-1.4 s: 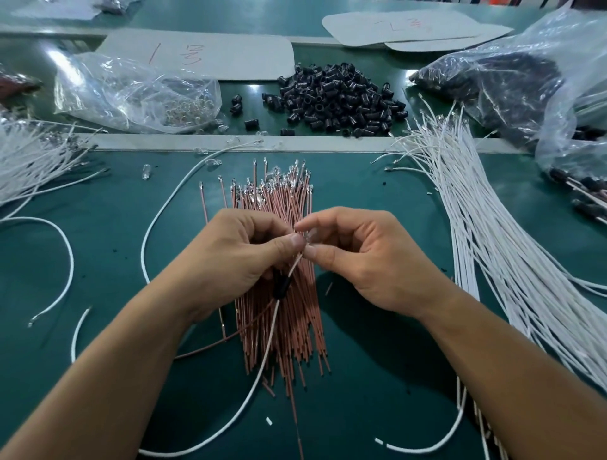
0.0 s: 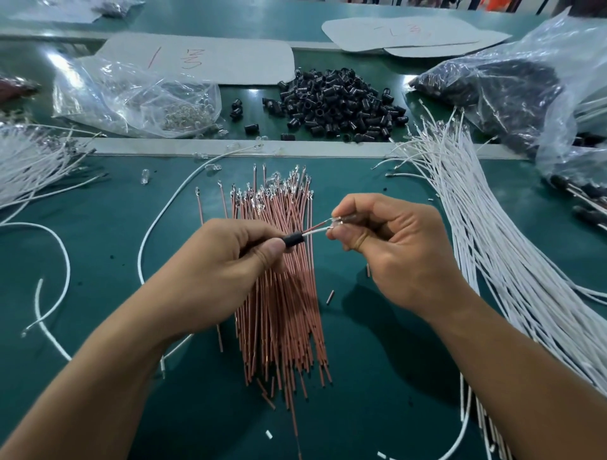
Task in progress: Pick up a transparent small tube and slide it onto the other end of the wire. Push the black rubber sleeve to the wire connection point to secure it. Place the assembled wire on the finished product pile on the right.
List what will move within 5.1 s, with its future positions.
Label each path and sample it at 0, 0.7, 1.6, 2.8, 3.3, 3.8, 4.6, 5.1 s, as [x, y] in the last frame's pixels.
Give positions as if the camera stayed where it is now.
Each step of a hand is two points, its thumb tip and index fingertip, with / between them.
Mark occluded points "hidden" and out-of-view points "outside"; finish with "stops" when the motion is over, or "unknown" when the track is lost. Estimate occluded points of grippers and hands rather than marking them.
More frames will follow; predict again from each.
white and brown wire assembly with black sleeve: [293, 240] [314, 235] [319, 231] hidden hidden hidden hidden hidden
black rubber sleeve: hidden hidden hidden hidden hidden hidden [298, 225] [277, 207]
left hand: [283, 244]/[288, 263] [303, 246]/[313, 244] [313, 240]/[328, 237] [304, 242]/[295, 239] [293, 230]/[283, 232] [294, 227]/[285, 234] [304, 234]/[314, 204] [289, 218]/[268, 158]
right hand: [329, 228]/[330, 215] [320, 241]/[321, 227] [319, 239]/[312, 215] unknown

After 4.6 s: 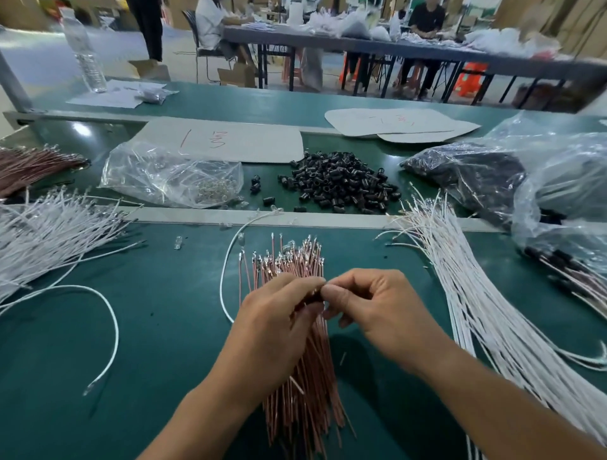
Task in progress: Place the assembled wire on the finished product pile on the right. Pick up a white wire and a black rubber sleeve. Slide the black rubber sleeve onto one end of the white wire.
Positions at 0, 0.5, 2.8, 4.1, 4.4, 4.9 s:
black rubber sleeve: [316, 295] [300, 280] [308, 277] [324, 298] [329, 303] [382, 259]
long white wire: hidden [377, 239] [356, 271] [417, 270] [418, 268] [288, 250]
left hand: [321, 303]/[330, 277] [309, 289]/[295, 242] [308, 292]/[313, 274] [323, 310]/[330, 285] [317, 308]/[326, 278] [194, 247]/[201, 235]
right hand: [319, 295]/[319, 300] [386, 229]/[385, 236] [370, 275]/[366, 273] [333, 307]/[324, 284] [336, 304]/[328, 276] [396, 261]/[382, 248]

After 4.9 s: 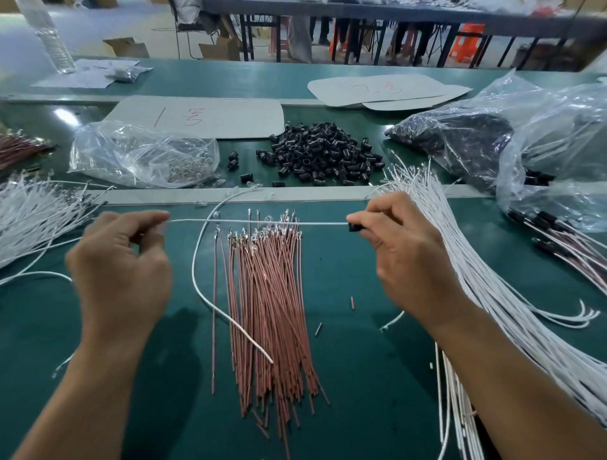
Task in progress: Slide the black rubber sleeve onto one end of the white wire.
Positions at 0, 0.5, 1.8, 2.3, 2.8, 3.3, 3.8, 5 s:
black rubber sleeve: [356, 227] [302, 271] [250, 249] [280, 266] [281, 260] [282, 269] [287, 277] [303, 284]
long white wire: [256, 223] [175, 309] [122, 318] [163, 282] [161, 280] [169, 276] [180, 272] [185, 271]
short brown wire: hidden hidden [365, 239] [313, 258] [316, 258] [332, 270] [342, 279] [362, 288]
left hand: [156, 225]/[164, 212] [292, 261]/[297, 242] [258, 258]/[261, 246] [283, 275]/[289, 259] [282, 267]/[293, 250] [287, 277]/[291, 262] [292, 282]/[290, 274] [300, 293]/[304, 270]
right hand: [370, 228]/[354, 215] [313, 262]/[310, 258] [407, 220]/[400, 217] [327, 256]/[323, 258] [327, 255]/[325, 259] [317, 267]/[318, 275] [312, 274]/[318, 295] [316, 281]/[308, 263]

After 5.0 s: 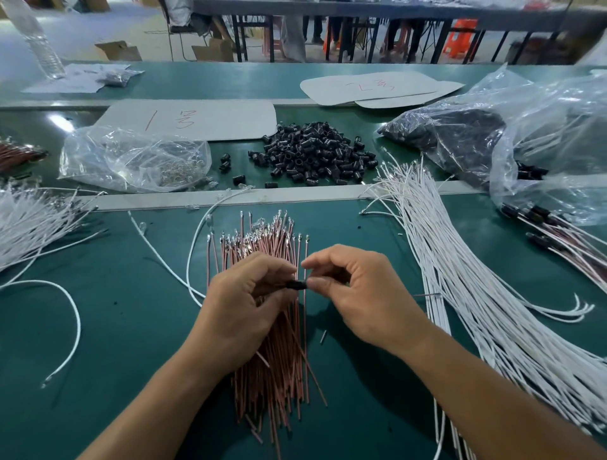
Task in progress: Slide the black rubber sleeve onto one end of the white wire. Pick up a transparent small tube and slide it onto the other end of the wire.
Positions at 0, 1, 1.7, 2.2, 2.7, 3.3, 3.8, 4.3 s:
black rubber sleeve: [296, 285] [335, 251] [293, 280] [288, 279] [292, 279] [258, 280] [264, 285] hidden
long white wire: [175, 275] [244, 279] [180, 290] [172, 297] [169, 297] [175, 296] [175, 295] [177, 283]
short brown wire: [356, 287] [272, 249] [200, 305] [203, 301] [204, 300] [186, 309] [194, 313] [197, 309]
left hand: [293, 294]/[296, 271] [195, 248]/[193, 225] [294, 283]/[306, 265] [293, 286]/[300, 253] [295, 285]/[303, 247] [285, 271]/[287, 274] [292, 276]/[293, 277] [291, 272]/[291, 273]
right hand: [309, 282]/[300, 263] [336, 250]/[332, 246] [305, 279]/[301, 277] [306, 280]/[303, 278] [305, 281]/[299, 275] [301, 273]/[305, 242] [298, 275]/[302, 247] [299, 222]/[290, 219]

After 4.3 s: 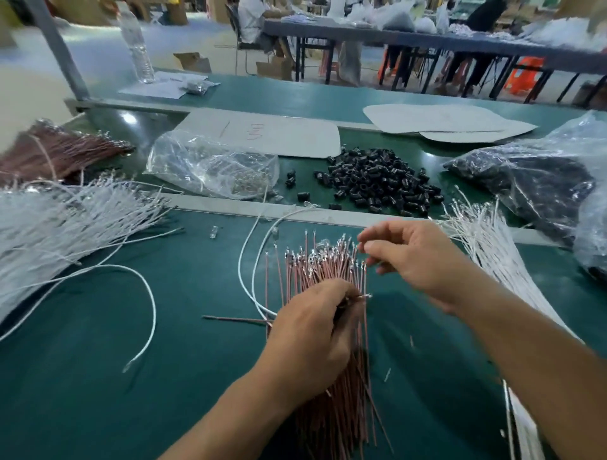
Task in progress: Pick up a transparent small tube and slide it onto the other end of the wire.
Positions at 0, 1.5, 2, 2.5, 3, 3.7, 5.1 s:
long white wire: [249, 293] [267, 291] [257, 293] [256, 290] [260, 289] [261, 288] [282, 285]
short brown wire: [264, 322] [272, 318] [264, 318] [267, 318] [271, 317] [273, 316] [355, 310]
small transparent tube: hidden [364, 298] [364, 301] [362, 304] [365, 308] [366, 307] [355, 274]
left hand: [360, 302]/[358, 302] [361, 301]/[363, 307] [352, 302]/[358, 310] [353, 302]/[358, 313] [357, 308]/[360, 313] [357, 307]/[365, 311] [357, 290]/[359, 285]
right hand: [366, 250]/[358, 246] [371, 303]/[366, 296] [368, 302]/[361, 301] [367, 306]/[357, 306] [367, 307]/[366, 307] [368, 307]/[363, 306] [372, 296]/[373, 290]

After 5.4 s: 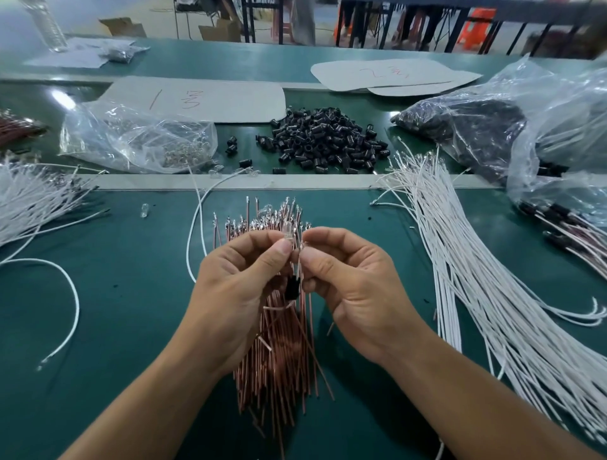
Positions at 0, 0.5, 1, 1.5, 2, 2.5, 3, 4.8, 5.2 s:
black rubber sleeve: [292, 288] [291, 292] [293, 293] [284, 306] [266, 311] [290, 276] [300, 268] [391, 203] hidden
long white wire: [275, 308] [275, 310] [277, 311] [266, 321] [203, 251] [203, 247] [205, 255] [313, 232] [378, 191]
short brown wire: [289, 270] [289, 276] [291, 276] [239, 356] [244, 327] [302, 268] [182, 301] [318, 227] hidden
small transparent tube: [287, 230] [291, 236] [294, 238] [294, 248] [310, 271] [325, 259] [322, 261] hidden hidden
left hand: [289, 249]/[294, 243] [291, 250]/[295, 245] [294, 251]/[297, 249] [296, 266]/[291, 267] [298, 277]/[297, 284] [284, 288]/[289, 281] [297, 272]/[289, 295] [260, 256]/[267, 257] [280, 262]/[286, 243]
right hand: [295, 259]/[299, 241] [296, 260]/[298, 252] [296, 259]/[300, 253] [291, 274]/[297, 267] [302, 279]/[298, 275] [322, 262]/[316, 263] [315, 260]/[308, 261] [404, 196]/[388, 202] unknown

